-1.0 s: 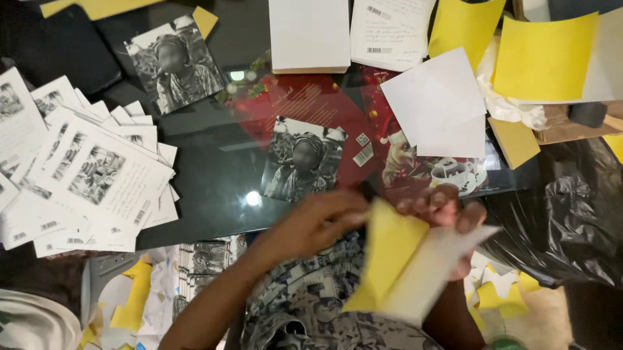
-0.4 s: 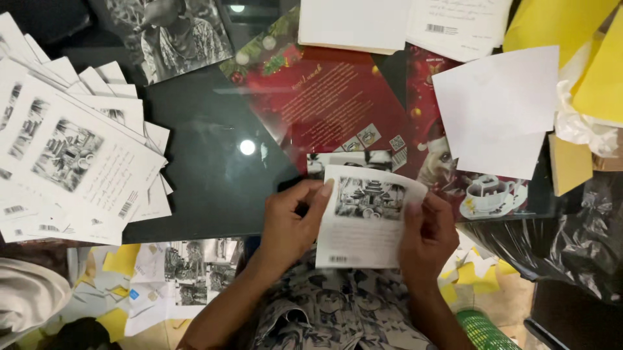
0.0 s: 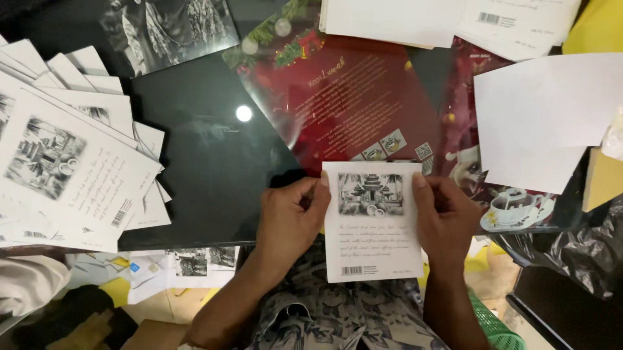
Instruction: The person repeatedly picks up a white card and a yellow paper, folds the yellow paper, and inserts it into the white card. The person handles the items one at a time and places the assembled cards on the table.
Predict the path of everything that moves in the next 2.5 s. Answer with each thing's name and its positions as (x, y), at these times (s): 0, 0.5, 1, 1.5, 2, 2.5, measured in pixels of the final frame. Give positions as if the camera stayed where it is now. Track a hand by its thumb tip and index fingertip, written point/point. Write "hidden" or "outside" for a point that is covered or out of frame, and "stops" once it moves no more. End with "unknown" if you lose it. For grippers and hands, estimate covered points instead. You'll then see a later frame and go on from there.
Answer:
white card with temple picture: (373, 222) (377, 223) (379, 222) (374, 253) (353, 193) (364, 183)
yellow paper sheet: hidden hidden hidden hidden (361, 239) (548, 189)
left hand: (324, 182)/(335, 200) (325, 182)/(331, 197) (330, 179)/(325, 205) (326, 204)/(324, 224) (317, 216)/(334, 199) (348, 198)/(380, 185)
right hand: (420, 175)/(416, 183) (427, 174)/(418, 189) (416, 171)/(422, 195) (420, 188)/(420, 190) (494, 212)/(475, 214) (570, 204)/(602, 175)

